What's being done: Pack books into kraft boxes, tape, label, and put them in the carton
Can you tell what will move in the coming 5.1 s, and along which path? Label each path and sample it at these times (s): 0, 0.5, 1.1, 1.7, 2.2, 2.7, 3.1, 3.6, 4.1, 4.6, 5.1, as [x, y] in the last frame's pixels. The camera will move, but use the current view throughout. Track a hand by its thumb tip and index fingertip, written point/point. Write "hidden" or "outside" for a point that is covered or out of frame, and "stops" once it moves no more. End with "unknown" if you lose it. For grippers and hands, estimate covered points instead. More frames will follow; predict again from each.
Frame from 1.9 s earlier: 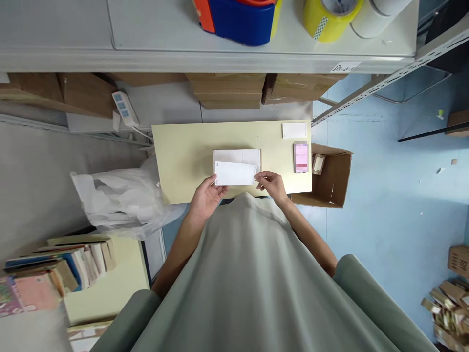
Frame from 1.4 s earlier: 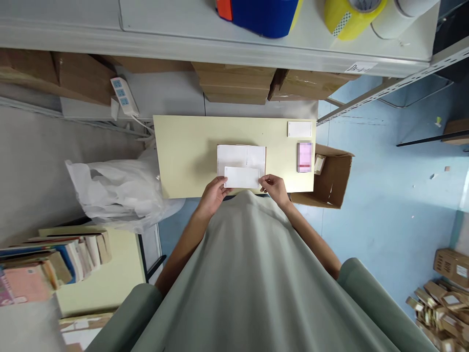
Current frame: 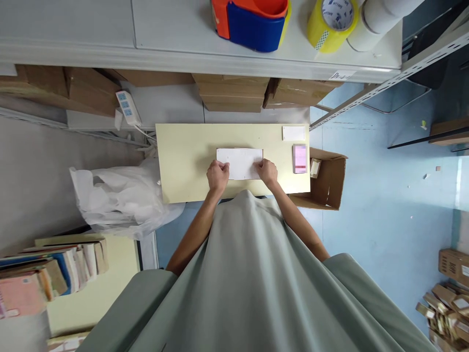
small kraft box with white top: [240, 163] [240, 163] [240, 163] [240, 163] [240, 163] [240, 163] [280, 188] [302, 211] [335, 209] [327, 188] [323, 168]
left hand: [228, 164]/[223, 167] [226, 167]/[221, 161] [240, 178]/[238, 161] [238, 177]/[234, 161] [250, 185]/[244, 171] [260, 196]/[239, 184] [270, 206]/[256, 196] [296, 227]/[290, 218] [327, 212]/[324, 208] [333, 185]/[330, 179] [335, 185]/[334, 174]
right hand: [256, 164]/[257, 168] [255, 169]/[255, 171] [245, 178]/[246, 161] [246, 182]/[237, 165] [255, 181]/[250, 168] [282, 192]/[289, 176] [304, 201]/[304, 187] [325, 217]/[321, 208] [353, 215]/[348, 212] [336, 199]/[334, 201] [333, 195]/[332, 197]

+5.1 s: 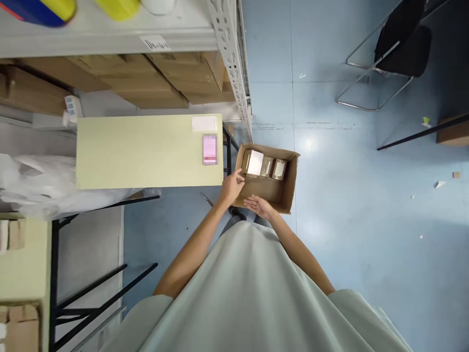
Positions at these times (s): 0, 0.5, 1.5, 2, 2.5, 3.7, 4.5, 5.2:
left hand: [242, 181]/[243, 169] [232, 205]/[225, 194] [38, 310]/[56, 286] outside outside outside outside outside
right hand: [252, 195]/[248, 197] [247, 202]/[244, 203] [47, 293]/[81, 273] outside/[7, 291] outside outside outside outside

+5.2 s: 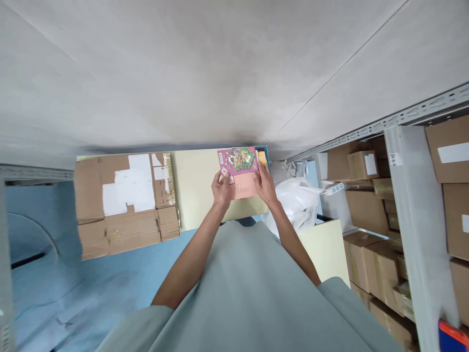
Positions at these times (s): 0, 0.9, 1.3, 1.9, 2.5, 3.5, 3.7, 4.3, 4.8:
pink and purple book: [240, 172] [198, 183] [198, 183] [198, 183] hidden hidden hidden hidden hidden
yellow-orange book: [262, 159] [256, 172] [241, 178] [203, 186] [189, 177] hidden hidden hidden hidden
black book with red title: hidden [239, 167] [239, 167] [254, 170] [211, 181] stops
blue book with banana cover: hidden [236, 173] [236, 173] [236, 173] [236, 173] [243, 187] [254, 210] [367, 307] [375, 314]
left hand: [229, 170]/[226, 169] [227, 178]/[224, 171] [238, 182]/[233, 177] [221, 182]/[215, 173] [207, 184]/[203, 183] [231, 201]/[231, 194] [246, 203]/[244, 198] [368, 305]/[358, 282] [374, 324]/[370, 303]
right hand: [254, 174]/[257, 162] [260, 174]/[267, 167] [249, 181]/[254, 171] [241, 180]/[248, 168] [225, 193]/[225, 180] [238, 202]/[236, 195] [263, 216]/[258, 212] [371, 315]/[354, 297] [380, 324]/[368, 299]

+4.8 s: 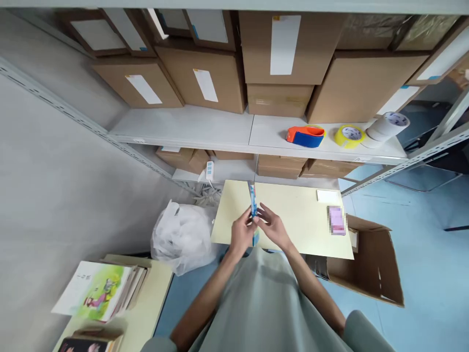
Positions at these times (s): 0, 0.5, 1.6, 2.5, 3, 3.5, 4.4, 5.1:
blue book with banana cover: [254, 213] [256, 209] [259, 205] [250, 195] [251, 207] [250, 192] [250, 197] [234, 206]
left hand: [262, 218]/[258, 206] [240, 203]/[244, 203] [268, 219]/[264, 209] [234, 203]/[224, 200] [226, 204]/[217, 209] [227, 205]/[221, 208] [224, 200]/[228, 206] [227, 214]/[228, 206]
right hand: [255, 217]/[258, 203] [274, 202]/[265, 203] [261, 202]/[259, 203] [271, 200]/[267, 195] [274, 199]/[271, 201] [275, 196]/[277, 187] [275, 195]/[270, 209] [251, 211]/[252, 210]

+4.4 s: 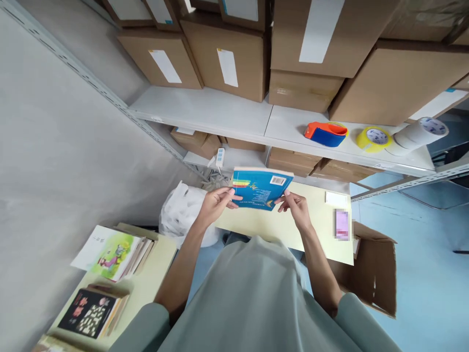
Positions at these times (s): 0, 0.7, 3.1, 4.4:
blue book with banana cover: [260, 189] [249, 201] [239, 191] [239, 191]
left hand: [234, 189]/[236, 195] [232, 202]/[234, 194] [167, 228]/[162, 234] [184, 194]/[186, 187]
right hand: [285, 190]/[277, 204] [256, 203]/[257, 202] [167, 193]/[174, 187] [187, 162]/[201, 165]

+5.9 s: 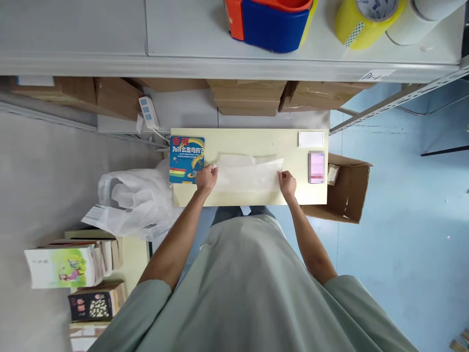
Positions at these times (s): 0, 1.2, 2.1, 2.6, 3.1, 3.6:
blue book with banana cover: [187, 159] [187, 159] [187, 160] [186, 161] [207, 153] [260, 166]
white foam wrapping sheet: [247, 174] [243, 162] [238, 164] stops
left hand: [217, 168]/[217, 171] [245, 167]/[238, 153] [195, 162]/[180, 156] [178, 165]/[173, 167] [194, 159]/[192, 162] [249, 172]/[246, 173]
right hand: [279, 171]/[279, 177] [248, 169]/[255, 156] [221, 180]/[225, 165] [193, 189]/[199, 177] [224, 162]/[227, 156] [274, 170]/[273, 169]

